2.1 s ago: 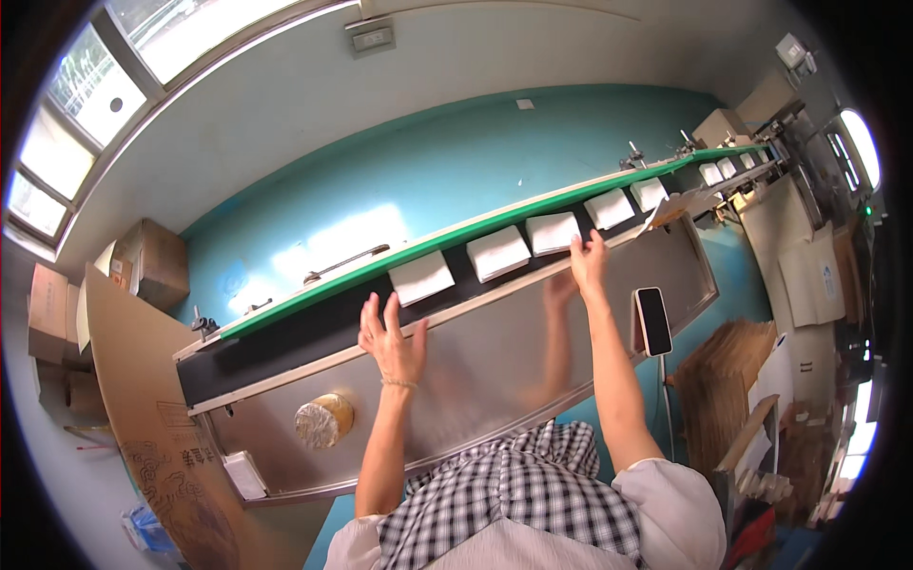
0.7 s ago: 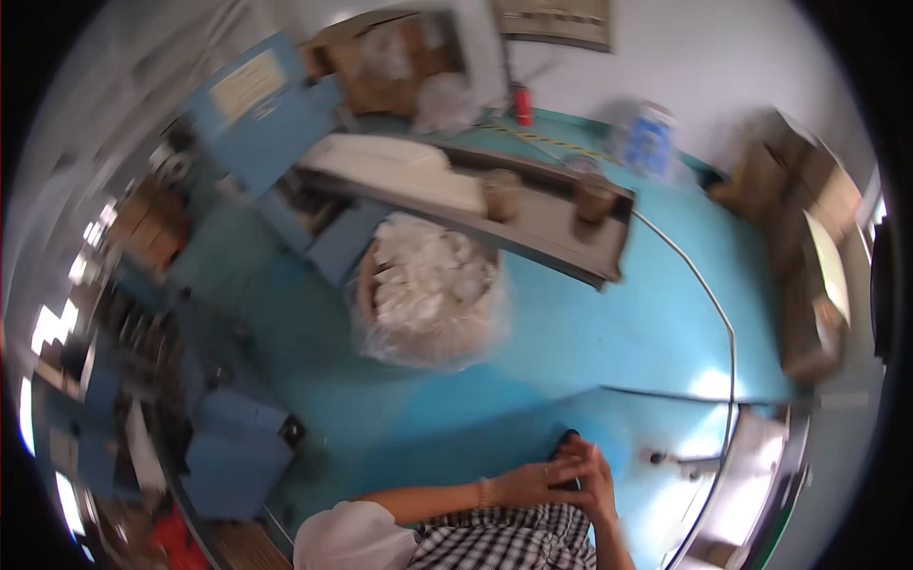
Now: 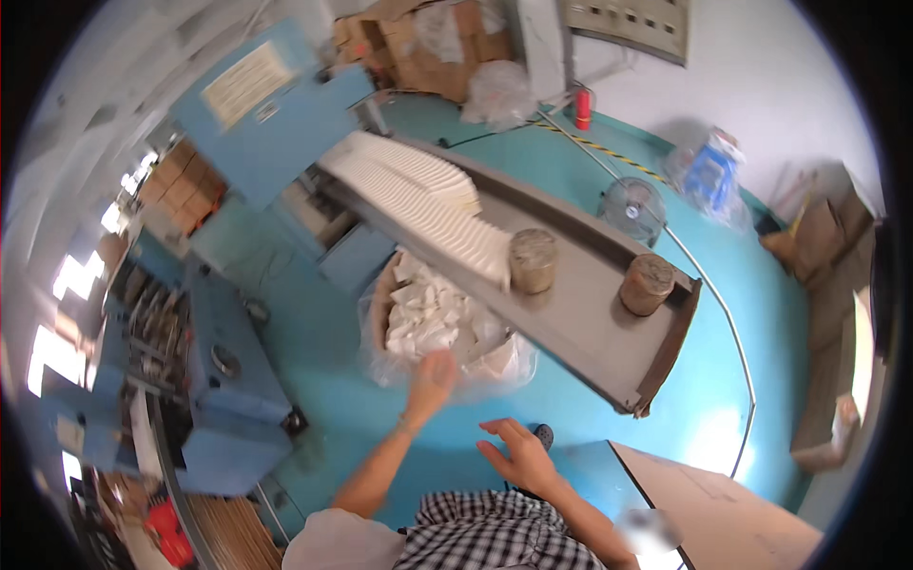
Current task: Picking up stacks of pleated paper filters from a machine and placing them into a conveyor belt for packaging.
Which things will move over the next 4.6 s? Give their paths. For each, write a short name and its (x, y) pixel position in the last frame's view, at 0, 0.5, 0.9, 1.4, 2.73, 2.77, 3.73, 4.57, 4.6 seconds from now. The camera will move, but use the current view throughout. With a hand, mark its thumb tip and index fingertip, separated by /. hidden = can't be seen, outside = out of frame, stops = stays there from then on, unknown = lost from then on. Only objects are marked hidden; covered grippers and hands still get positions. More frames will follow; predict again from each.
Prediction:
brown cylindrical weight: (646, 284) (643, 281) (551, 234) (472, 199) stops
grey-brown cylindrical weight: (532, 261) (532, 261) (532, 261) (524, 265) (600, 258) stops
long row of white paper filters: (435, 221) (435, 221) (435, 221) (435, 221) (429, 213) (429, 214) (493, 258) (531, 278) (531, 276)
left hand: (451, 367)/(445, 356) (467, 221)/(458, 219) (451, 209)/(458, 175) (506, 294)/(510, 246) (387, 196)/(366, 202) (393, 197)/(373, 201) (479, 232)/(459, 228) (500, 308)/(506, 251) (498, 307)/(503, 249)
right hand: (482, 444)/(487, 428) (644, 305)/(669, 261) (548, 245)/(568, 211) (520, 299)/(519, 234) (499, 302)/(532, 263) (502, 302)/(536, 261) (604, 339)/(629, 322) (599, 374)/(639, 323) (594, 370)/(634, 317)

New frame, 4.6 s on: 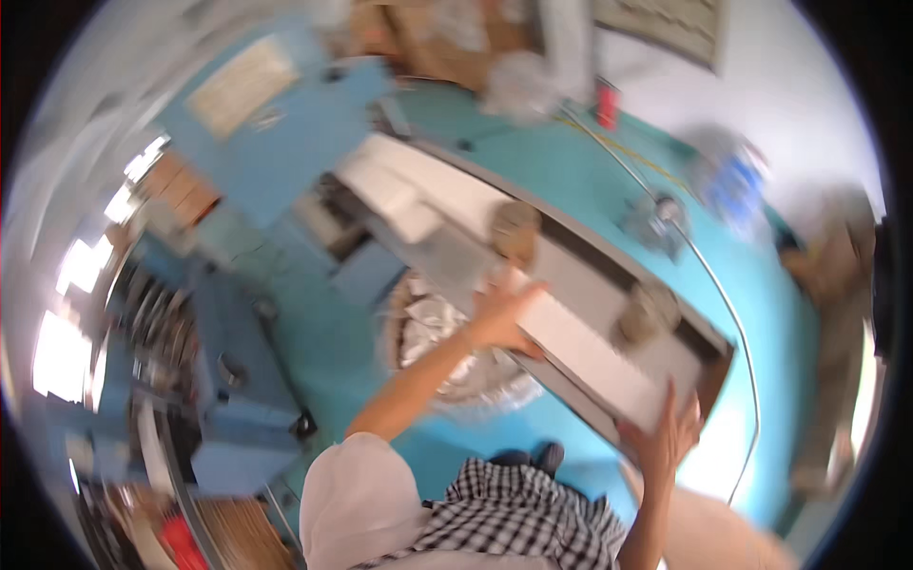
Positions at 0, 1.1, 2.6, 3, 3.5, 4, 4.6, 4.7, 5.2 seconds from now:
long row of white paper filters: (588, 356) hidden outside outside outside outside outside outside outside

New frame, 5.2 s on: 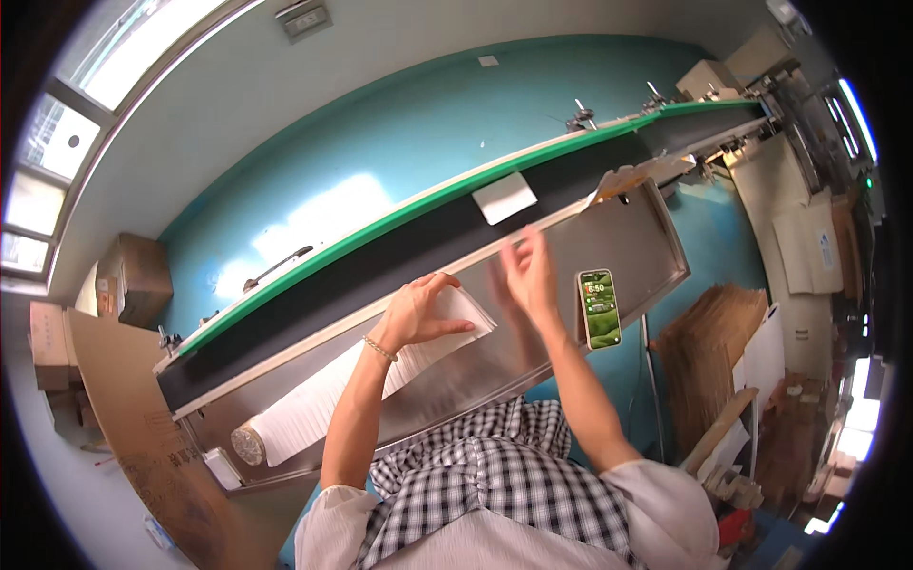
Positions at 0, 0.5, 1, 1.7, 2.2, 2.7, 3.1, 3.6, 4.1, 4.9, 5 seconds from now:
long row of white paper filters: (340, 382) (335, 387) (326, 396) (323, 396) (318, 396) (315, 400) (310, 408) (304, 411) (304, 409) (298, 416) (297, 417)
small stack of white filters: hidden (472, 256) (505, 218) stops
small stack of white filters: hidden hidden (420, 306) (466, 235) stops
small stack of white filters: hidden hidden hidden (395, 257) (400, 278) stops
small stack of white filters: hidden hidden hidden hidden (370, 293) (487, 230) stops
small stack of white filters: hidden hidden hidden hidden hidden (359, 337) (407, 271) stops
small stack of white filters: hidden hidden hidden hidden hidden hidden (276, 400) (319, 318) stops
small stack of white filters: hidden hidden hidden hidden hidden hidden hidden (384, 333) (480, 216) stops
left hand: (467, 325)/(453, 280) (466, 333)/(450, 283) (454, 333)/(437, 286) (444, 341)/(426, 294) (434, 343)/(417, 297) (423, 350)/(404, 303) (413, 353)/(393, 302) (407, 358)/(388, 307) (401, 358)/(382, 310) (389, 369)/(367, 319) (387, 370)/(367, 322)
right hand: (497, 245)/(517, 236) (491, 251)/(488, 252) (473, 293)/(473, 288) (464, 250)/(464, 255) (455, 266)/(456, 266) (444, 300)/(449, 293) (419, 311)/(420, 310) (403, 320)/(407, 313) (405, 300)/(410, 295) (398, 323)/(399, 319) (403, 337)/(408, 331)

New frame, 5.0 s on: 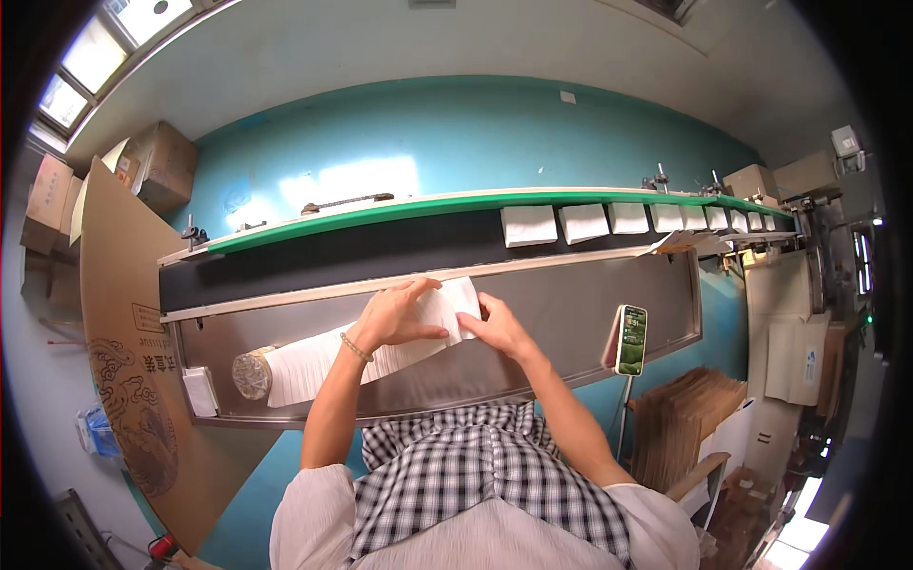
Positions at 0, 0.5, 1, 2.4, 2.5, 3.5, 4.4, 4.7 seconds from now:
long row of white paper filters: (328, 358) (324, 358) (322, 362) (356, 357) (354, 356) (348, 358) (318, 375) (314, 372)
small stack of white filters: (461, 305) (651, 222) (651, 222) (651, 222) (651, 222) hidden hidden hidden
small stack of white filters: hidden (452, 308) (621, 221) (621, 221) (621, 221) hidden hidden hidden
small stack of white filters: hidden hidden (431, 312) (581, 223) (581, 223) hidden hidden hidden
small stack of white filters: hidden hidden hidden (421, 320) (422, 318) (624, 217) stops
small stack of white filters: hidden hidden hidden hidden hidden (445, 291) (484, 235) (484, 235)
small stack of white filters: hidden hidden hidden hidden hidden hidden (325, 352) (300, 346)
left hand: (445, 334)/(437, 283) (441, 339)/(431, 285) (436, 340)/(428, 281) (414, 342)/(404, 289) (416, 341)/(407, 289) (383, 341)/(374, 299) (365, 357)/(356, 308) (360, 363)/(348, 314)
right hand: (461, 310)/(463, 306) (453, 301)/(451, 298) (431, 313)/(436, 300) (423, 312)/(424, 311) (423, 311)/(424, 310) (411, 283)/(412, 284) (369, 314)/(378, 318) (384, 327)/(387, 327)

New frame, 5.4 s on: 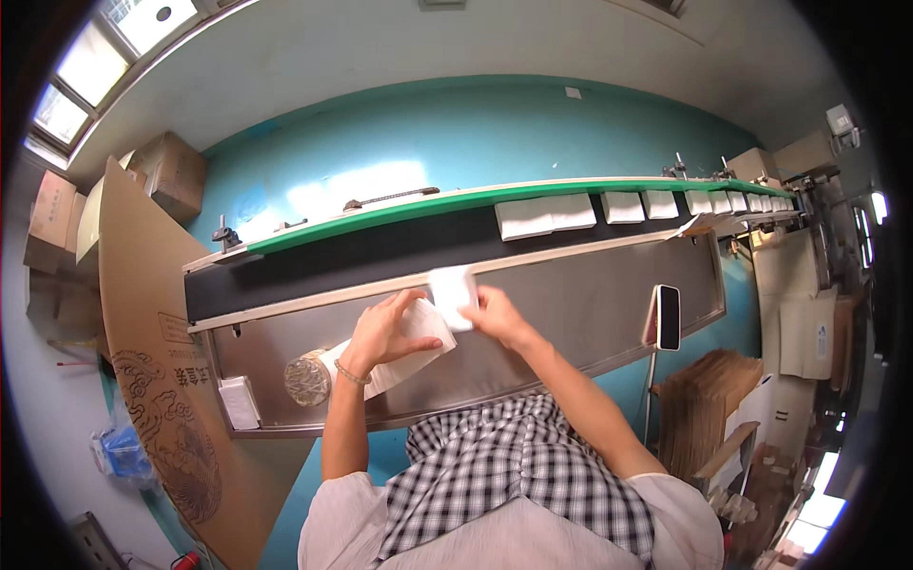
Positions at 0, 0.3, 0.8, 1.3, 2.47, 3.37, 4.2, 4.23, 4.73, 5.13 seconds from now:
long row of white paper filters: (397, 359) (379, 364) (373, 363) (373, 363) (347, 364) (329, 375) (335, 362) (336, 363) (354, 354) (380, 330)
small stack of white filters: (454, 296) (468, 227) (468, 227) (468, 227) (468, 227) hidden hidden hidden hidden hidden
small stack of white filters: hidden (390, 323) (439, 235) (439, 235) (439, 235) (439, 235) hidden hidden hidden hidden
small stack of white filters: hidden hidden hidden (438, 259) (528, 218) (528, 218) hidden hidden hidden hidden
small stack of white filters: hidden hidden hidden hidden (390, 313) (540, 215) stops
small stack of white filters: hidden hidden hidden hidden hidden (279, 348) (498, 228) stops
small stack of white filters: hidden hidden hidden hidden hidden hidden hidden hidden (303, 358) (384, 248)
left hand: (440, 344)/(423, 296) (427, 346)/(410, 297) (411, 350)/(395, 302) (406, 351)/(391, 308) (369, 362)/(357, 319) (357, 366)/(346, 324) (320, 401)/(309, 399) (319, 401)/(307, 400) (383, 369)/(327, 349) (391, 342)/(340, 318)
right hand: (456, 302)/(454, 300) (418, 316)/(425, 310) (430, 270)/(431, 273) (442, 274)/(440, 273) (399, 310)/(401, 311) (361, 332)/(369, 325) (352, 345)/(354, 341) (354, 347)/(355, 342) (388, 352)/(395, 342) (404, 309)/(410, 311)

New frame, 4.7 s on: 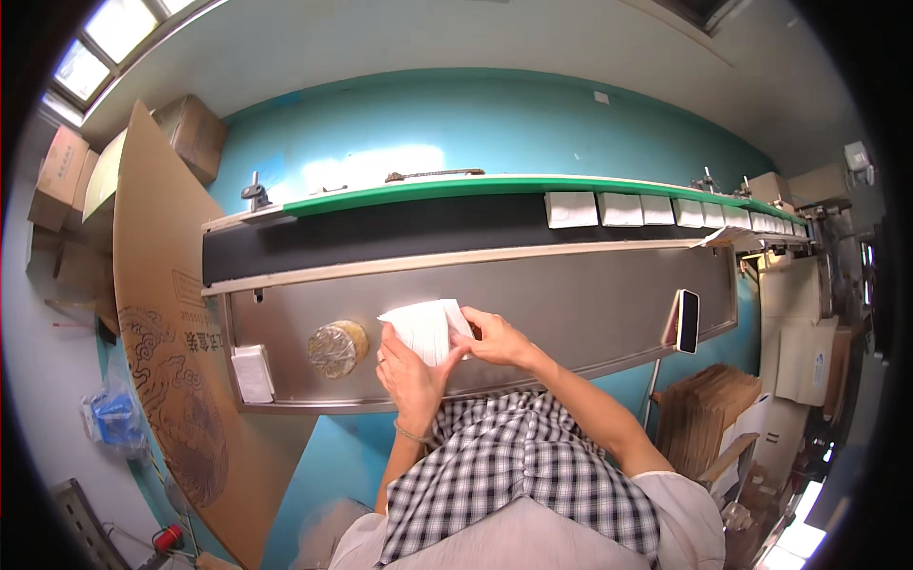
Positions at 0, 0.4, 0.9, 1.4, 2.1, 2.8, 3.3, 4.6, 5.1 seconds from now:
long row of white paper filters: (421, 331) (453, 307) (424, 306) (427, 306) (433, 303) (431, 300) (448, 301) (463, 219) (473, 214)
small stack of white filters: (458, 322) (573, 203) (573, 203) (573, 203) (573, 203) (573, 203) (573, 203) hidden hidden
small stack of white filters: hidden (509, 295) (497, 228) (648, 204) (648, 204) (648, 204) (648, 204) hidden hidden
small stack of white filters: hidden hidden hidden (454, 304) (500, 216) (500, 216) (500, 216) (500, 216) hidden
small stack of white filters: hidden hidden hidden hidden hidden (451, 289) (506, 222) stops
small stack of white filters: hidden hidden hidden hidden hidden hidden hidden (543, 211) (638, 220)
left hand: (454, 349)/(394, 322) (468, 320)/(413, 289) (444, 322)/(393, 279) (453, 318)/(388, 281) (448, 316)/(398, 281) (454, 315)/(402, 280) (450, 309)/(424, 283) (468, 239)/(466, 215) (500, 278)/(493, 256)
right hand: (457, 331)/(462, 321) (480, 286)/(481, 289) (486, 254)/(481, 253) (452, 296)/(445, 298) (490, 253)/(485, 255) (446, 286)/(440, 290) (462, 280)/(461, 281) (592, 233)/(605, 222) (636, 222)/(643, 211)

